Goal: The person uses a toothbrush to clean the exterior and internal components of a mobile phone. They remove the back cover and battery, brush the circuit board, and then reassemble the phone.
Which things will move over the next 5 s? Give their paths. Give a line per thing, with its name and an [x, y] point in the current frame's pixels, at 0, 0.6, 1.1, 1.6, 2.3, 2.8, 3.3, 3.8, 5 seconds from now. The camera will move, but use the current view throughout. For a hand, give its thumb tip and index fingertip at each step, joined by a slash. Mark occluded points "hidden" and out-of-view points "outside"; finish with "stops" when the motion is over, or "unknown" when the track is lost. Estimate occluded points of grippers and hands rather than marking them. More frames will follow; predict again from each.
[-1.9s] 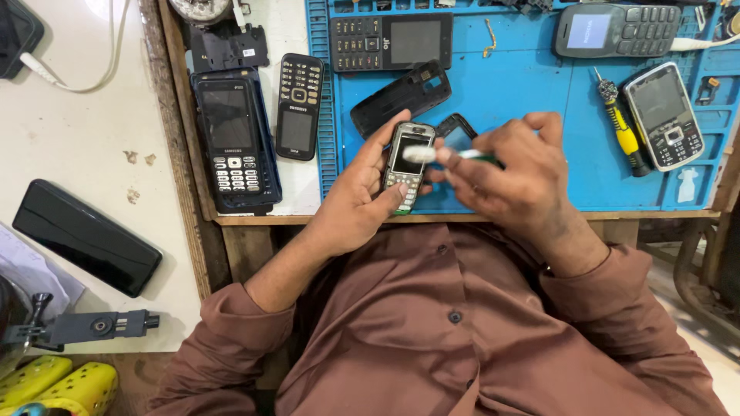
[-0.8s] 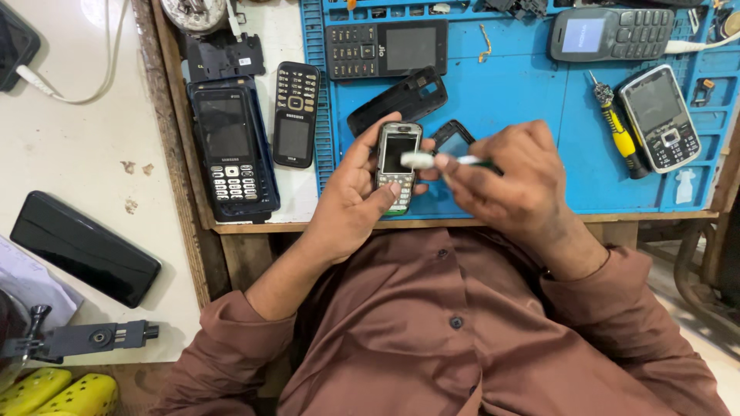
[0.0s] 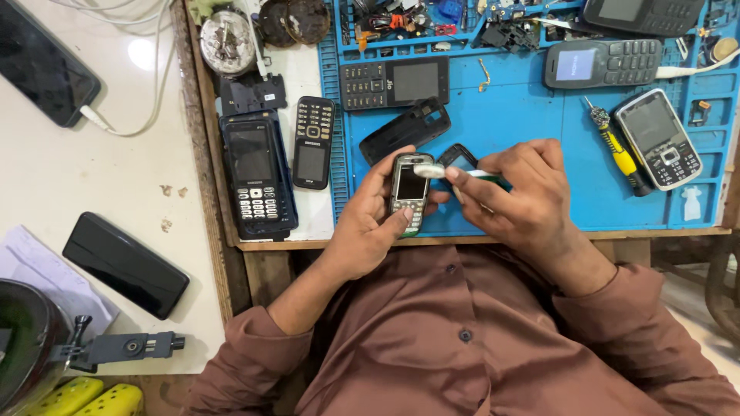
white and green toothbrush: [491, 176] [480, 191] [489, 182] [477, 182] [485, 191] [479, 194] [478, 195] [487, 178] [495, 174]
right hand: [462, 191]/[449, 170] [450, 214]/[438, 197] [453, 195]/[446, 177] [434, 202]/[442, 186] [462, 197]/[442, 194] [449, 202]/[438, 201] [450, 204]/[443, 207] [465, 178]/[446, 171] [484, 171]/[459, 164]

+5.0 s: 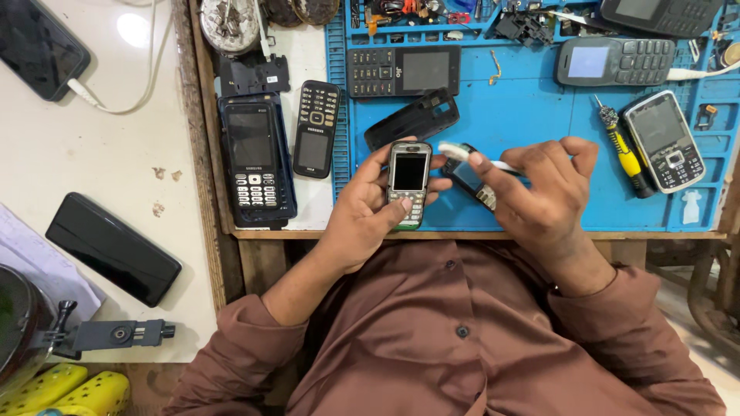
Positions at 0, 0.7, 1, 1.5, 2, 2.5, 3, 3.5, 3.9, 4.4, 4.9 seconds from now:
white and green toothbrush: [509, 169] [506, 173] [499, 176] [478, 189] [490, 179] [478, 194] [482, 191] [484, 189] [492, 184] [501, 172] [490, 173]
phone circuit board with screen and key contacts: [407, 186] [414, 188] [414, 188] [421, 189] [424, 190] [425, 190] [413, 182] [410, 185] [409, 187] [410, 188] [414, 192]
black inner phone housing: [407, 187] [414, 189] [414, 190] [420, 190] [422, 191] [424, 191] [413, 183] [410, 186] [409, 188] [410, 190] [414, 193]
left hand: [415, 196]/[412, 141] [418, 202]/[419, 142] [416, 205]/[419, 143] [422, 209]/[425, 139] [422, 206]/[427, 139] [420, 211]/[428, 139] [415, 207]/[416, 135] [404, 193]/[418, 140] [404, 193]/[416, 138] [409, 195]/[418, 140] [416, 196]/[423, 138]
right hand: [497, 164]/[473, 157] [476, 173]/[466, 164] [469, 177]/[461, 172] [457, 204]/[440, 197] [457, 186]/[451, 180] [454, 210]/[441, 205] [463, 195]/[439, 190] [463, 206]/[448, 196] [467, 198]/[458, 189] [483, 193]/[469, 179] [465, 194]/[449, 187]

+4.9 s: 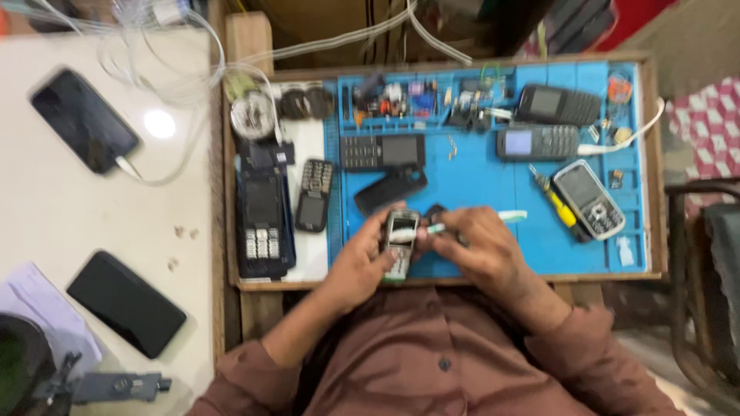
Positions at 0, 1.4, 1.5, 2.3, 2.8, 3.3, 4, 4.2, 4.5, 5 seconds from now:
white and green toothbrush: [458, 225] [467, 219] [468, 217] [460, 220] [458, 222] [461, 218] [476, 216] [472, 220] [464, 221] [454, 235]
phone circuit board with screen and key contacts: [400, 246] [399, 235] [398, 236] [399, 236] [405, 239] [402, 236] [392, 229] [397, 230] [403, 234] [403, 238]
black inner phone housing: [400, 247] [399, 236] [398, 237] [399, 237] [405, 240] [402, 237] [392, 230] [397, 231] [402, 234] [402, 238]
left hand: [402, 250]/[405, 202] [401, 246]/[402, 196] [401, 247]/[402, 198] [387, 258]/[403, 196] [398, 261]/[406, 196] [396, 261]/[399, 192] [391, 252]/[385, 186] [394, 252]/[395, 191] [395, 259]/[400, 192] [404, 268]/[408, 198]
right hand: [441, 244]/[426, 237] [445, 229]/[429, 225] [448, 227]/[430, 220] [443, 231]/[423, 232] [442, 236]/[422, 228] [454, 227]/[426, 214] [465, 219]/[444, 208] [458, 221]/[440, 214] [448, 223]/[430, 215] [438, 246]/[426, 242]

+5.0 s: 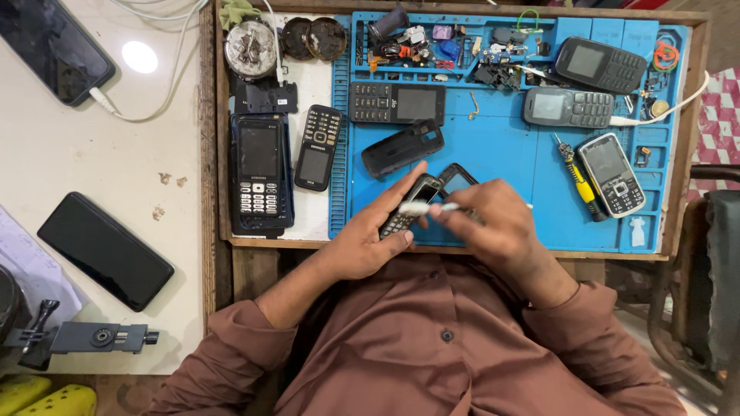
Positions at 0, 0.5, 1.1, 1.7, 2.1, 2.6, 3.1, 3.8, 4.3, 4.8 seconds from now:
white and green toothbrush: [466, 208] [482, 200] [485, 194] [477, 205] [497, 189] [489, 182] stops
phone circuit board with screen and key contacts: [410, 208] [408, 207] [410, 213] [400, 209] [400, 208] [399, 217] [407, 222] [421, 218] [428, 218] [430, 219]
black inner phone housing: [409, 208] [407, 207] [409, 212] [400, 209] [400, 208] [399, 217] [407, 222] [420, 214] [426, 214] [427, 215]
left hand: [409, 239]/[420, 164] [418, 229]/[422, 168] [412, 221]/[425, 174] [402, 206]/[411, 166] [400, 205]/[411, 166] [405, 209]/[413, 172] [398, 204]/[416, 181] [410, 221]/[427, 192] [421, 236]/[434, 201] [422, 235]/[434, 200]
right hand: [449, 218]/[438, 213] [466, 197]/[450, 186] [477, 193]/[461, 183] [459, 210]/[450, 205] [478, 183]/[475, 178] [476, 184]/[467, 172] [447, 215]/[456, 204] [464, 215]/[456, 205] [466, 229]/[455, 209] [462, 231]/[460, 212]

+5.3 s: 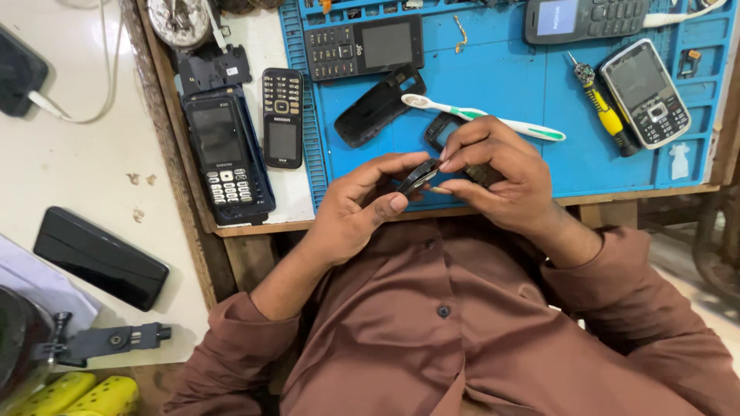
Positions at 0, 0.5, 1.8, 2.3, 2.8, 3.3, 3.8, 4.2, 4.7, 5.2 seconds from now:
phone circuit board with screen and key contacts: [416, 181] [421, 190] [405, 199] [416, 189] [415, 187] [430, 199] [415, 204] [410, 211] [410, 209] [418, 208]
black inner phone housing: [413, 177] [423, 183] [402, 193] [412, 187] [412, 184] [428, 194] [403, 200] [395, 207] stops
left hand: [407, 200]/[419, 158] [406, 198]/[427, 167] [398, 188]/[421, 165] [410, 210]/[415, 163] [407, 208]/[405, 152] [415, 213]/[428, 176] [401, 195]/[429, 170] [401, 189]/[431, 175] stops
right hand: [437, 189]/[448, 165] [449, 184]/[455, 172] [440, 182]/[437, 163] [436, 194]/[435, 171] [434, 198]/[437, 173] [446, 200]/[453, 184] [440, 191]/[451, 180] [440, 190]/[451, 182] [440, 188]/[451, 183] [454, 176]/[460, 171]

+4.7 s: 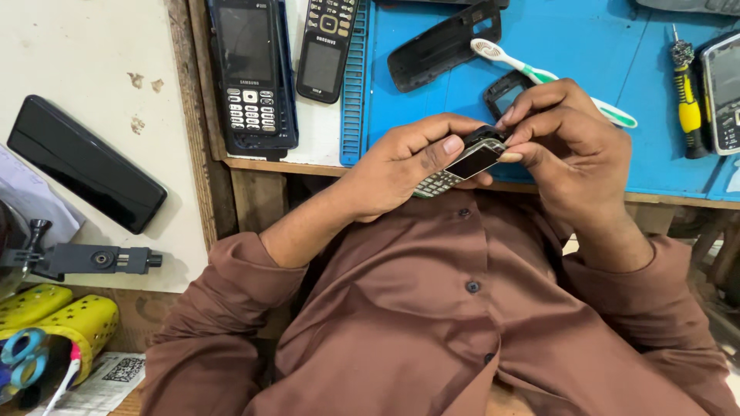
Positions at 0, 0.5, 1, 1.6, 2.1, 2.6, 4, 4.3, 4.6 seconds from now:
phone circuit board with screen and key contacts: [459, 169] [467, 169] [495, 126] [605, 132] [588, 129] [535, 140] [471, 139] [466, 142] [410, 92]
black inner phone housing: [457, 159] [455, 160] [440, 148] [445, 134] [451, 129] [453, 119] stops
left hand: [458, 138]/[489, 135] [459, 138]/[491, 139] [433, 119]/[466, 112] [420, 102]/[456, 98] [428, 124]/[438, 91] [431, 132]/[439, 94] [484, 185]/[494, 109] [473, 171]/[491, 108] [387, 95]/[422, 74]
right hand: [503, 150]/[512, 147] [522, 137]/[527, 135] [562, 107]/[560, 112] [673, 95]/[643, 99] [662, 96]/[632, 103] [613, 125]/[602, 123] [528, 105]/[522, 106] [533, 117]/[526, 118] [548, 104]/[565, 90]

